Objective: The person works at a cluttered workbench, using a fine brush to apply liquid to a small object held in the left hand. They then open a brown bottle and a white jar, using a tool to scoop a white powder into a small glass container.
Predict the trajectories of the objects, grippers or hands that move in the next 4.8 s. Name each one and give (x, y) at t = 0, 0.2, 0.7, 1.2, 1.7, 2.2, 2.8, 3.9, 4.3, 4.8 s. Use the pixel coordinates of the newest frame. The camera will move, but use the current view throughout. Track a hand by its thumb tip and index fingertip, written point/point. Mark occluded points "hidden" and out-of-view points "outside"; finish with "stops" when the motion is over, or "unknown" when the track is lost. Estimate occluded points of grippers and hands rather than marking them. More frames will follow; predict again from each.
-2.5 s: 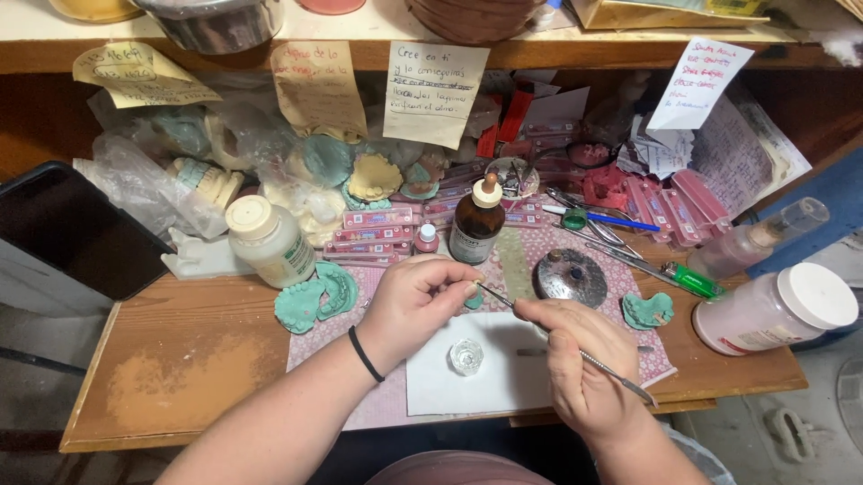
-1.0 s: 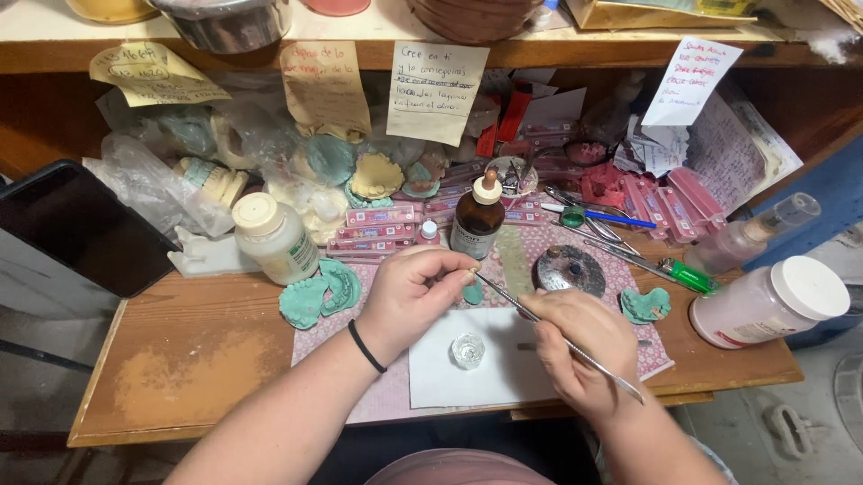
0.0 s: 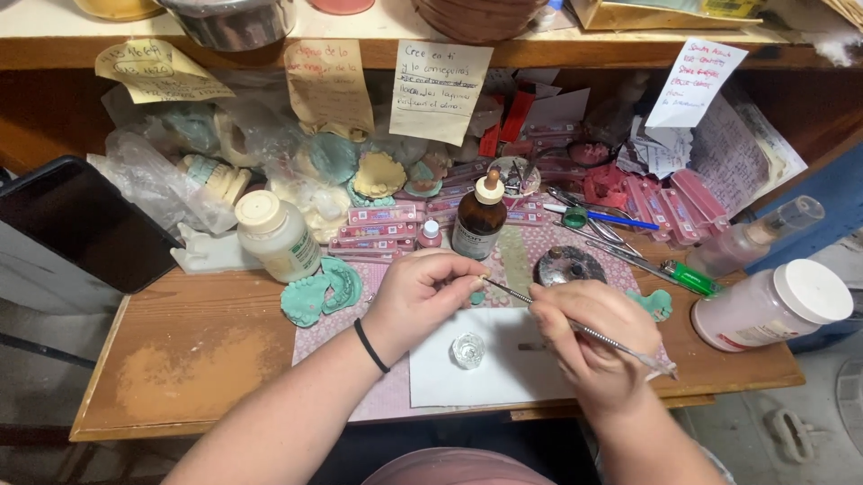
metal wax carving tool: (574, 325) (569, 329) (631, 361) (617, 354) (683, 317) (660, 312) stops
right hand: (540, 307)/(535, 304) (538, 310)/(529, 296) (602, 343)/(578, 317) (588, 336)/(568, 316) (669, 296)/(647, 284) (648, 301)/(638, 297) (660, 295)/(641, 296) (668, 290)/(642, 296) (669, 301)/(642, 294) (669, 300)/(642, 296)

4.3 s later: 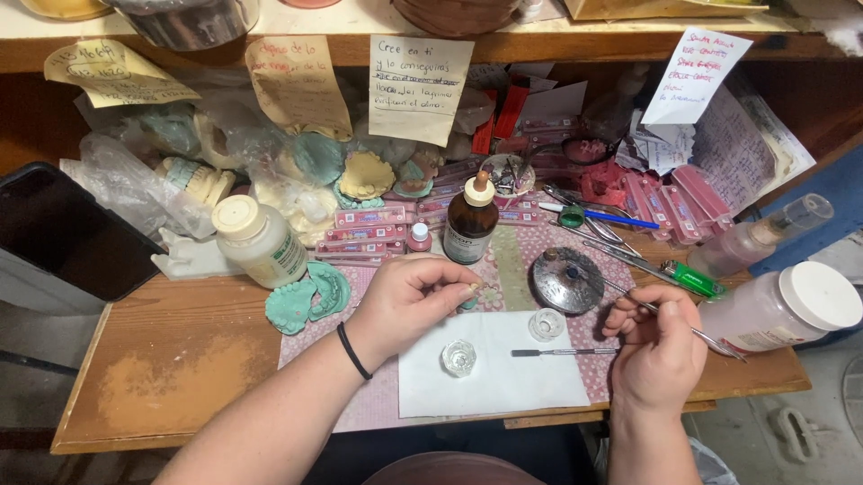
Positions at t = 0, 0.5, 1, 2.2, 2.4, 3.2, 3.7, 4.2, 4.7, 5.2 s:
metal wax carving tool: (663, 317) (665, 317) (665, 317) (664, 317) (666, 316) (666, 316) (596, 364) (553, 358) stops
right hand: (669, 305)/(641, 297) (669, 304)/(642, 299) (669, 304)/(642, 299) (670, 302)/(642, 298) (670, 302)/(642, 298) (670, 303)/(642, 299) (602, 369)/(581, 350) (561, 374)/(539, 349) (556, 374)/(533, 349) (559, 369)/(542, 342)

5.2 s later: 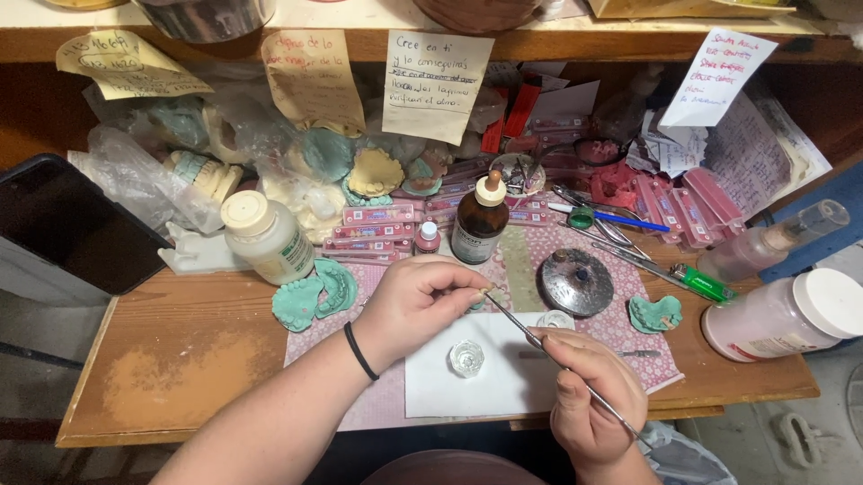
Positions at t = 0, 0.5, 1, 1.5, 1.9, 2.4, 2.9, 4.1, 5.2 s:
metal wax carving tool: (562, 365) (562, 376) (556, 381) (565, 377) (569, 378) (565, 379) (634, 397) (614, 320) (644, 248)
right hand: (569, 373)/(551, 345) (562, 384)/(545, 345) (551, 393)/(533, 351) (565, 388)/(538, 361) (571, 393)/(539, 390) (547, 386)/(545, 357) (612, 387)/(596, 345) (554, 340)/(579, 344) (655, 249)/(658, 247)

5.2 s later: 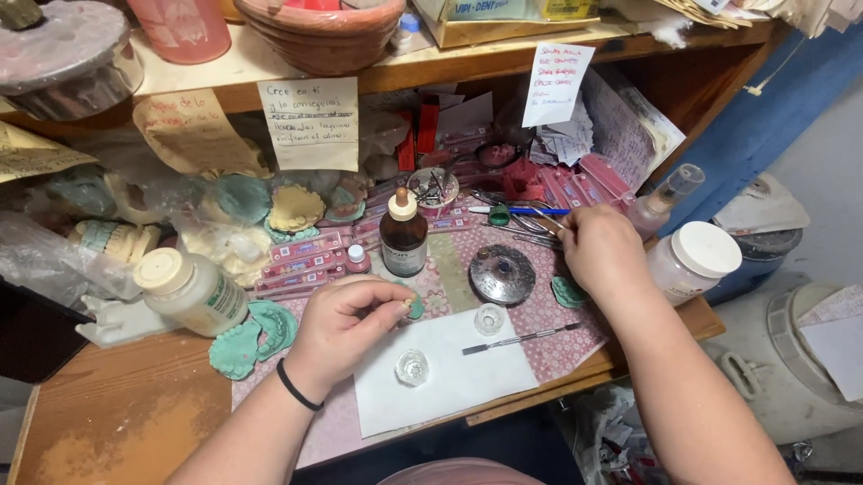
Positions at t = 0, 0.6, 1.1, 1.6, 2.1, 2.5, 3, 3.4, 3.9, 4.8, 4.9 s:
metal wax carving tool: (560, 232) (561, 245) (552, 248) stops
small artificial tooth piece: (409, 302) (411, 302) (407, 301) (396, 289) (394, 289) (394, 293) (394, 294) (403, 295) (392, 294) (403, 289) (395, 286)
left hand: (406, 303)/(410, 300) (407, 302)/(410, 297) (406, 299)/(409, 295) (390, 292)/(397, 286) (393, 291)/(394, 285) (392, 294)/(394, 288) (395, 294)/(397, 289) (396, 300)/(403, 293) (391, 290)/(389, 289) (396, 290)/(399, 285) (391, 289)/(394, 282)
right hand: (565, 231)/(568, 229) (568, 251)/(568, 253) (564, 248)/(572, 239) (516, 300)/(520, 294) (450, 308)/(452, 314) (443, 307)/(447, 312) (469, 315)/(481, 313) (711, 363)/(730, 403) outside/(821, 448) (511, 336)/(507, 323) (485, 338)/(480, 325)

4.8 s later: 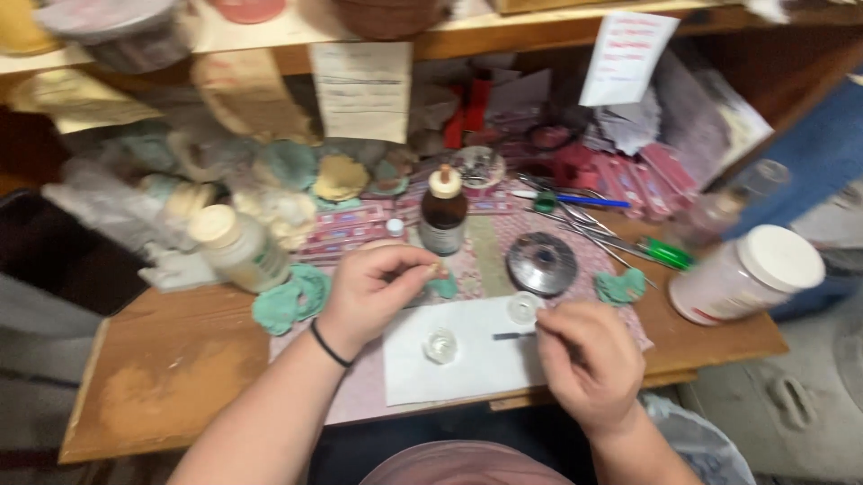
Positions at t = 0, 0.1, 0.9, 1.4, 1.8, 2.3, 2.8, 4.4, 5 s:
small artificial tooth piece: (440, 268) (433, 264) (358, 259) hidden hidden hidden hidden hidden (345, 297)
left hand: (432, 268)/(436, 264) (427, 266)/(431, 260) (345, 262)/(356, 255) (330, 299)/(334, 309) (325, 304)/(329, 310) (325, 294)/(322, 304) (361, 373)/(330, 284) (333, 425)/(354, 411) (318, 366)/(324, 358)
right hand: (546, 328)/(543, 314) (518, 326)/(515, 313) (511, 321)/(506, 314) (508, 320)/(501, 318) (506, 323)/(500, 320) (509, 323)/(501, 319) (511, 368)/(500, 308) (775, 394)/(745, 397) (723, 320)/(686, 330)

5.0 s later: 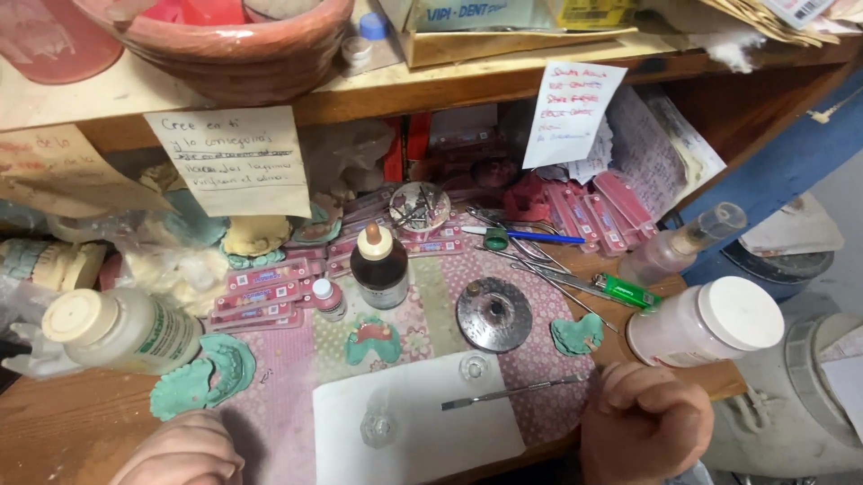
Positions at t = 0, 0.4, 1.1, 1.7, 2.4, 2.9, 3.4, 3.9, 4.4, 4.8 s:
round metal alcohol burner: (494, 314) (494, 314) (494, 314) (491, 318) (486, 252) (486, 252) (486, 252) (486, 252) (486, 252) hidden
blue-handled tool: (539, 237) (539, 237) (539, 237) (539, 237) (530, 248) (541, 262) stops
left hand: outside/(228, 471) (263, 474)/(265, 467) outside outside outside outside outside outside/(261, 440) (383, 462)/(370, 406) (376, 349)/(327, 274)
right hand: (685, 408)/(645, 411) (562, 301)/(556, 293) (497, 260)/(506, 246) (500, 365)/(511, 298) (522, 271)/(546, 239) outside/(519, 428) outside (476, 404)/(492, 357) (459, 404)/(446, 343) (354, 274)/(373, 220)

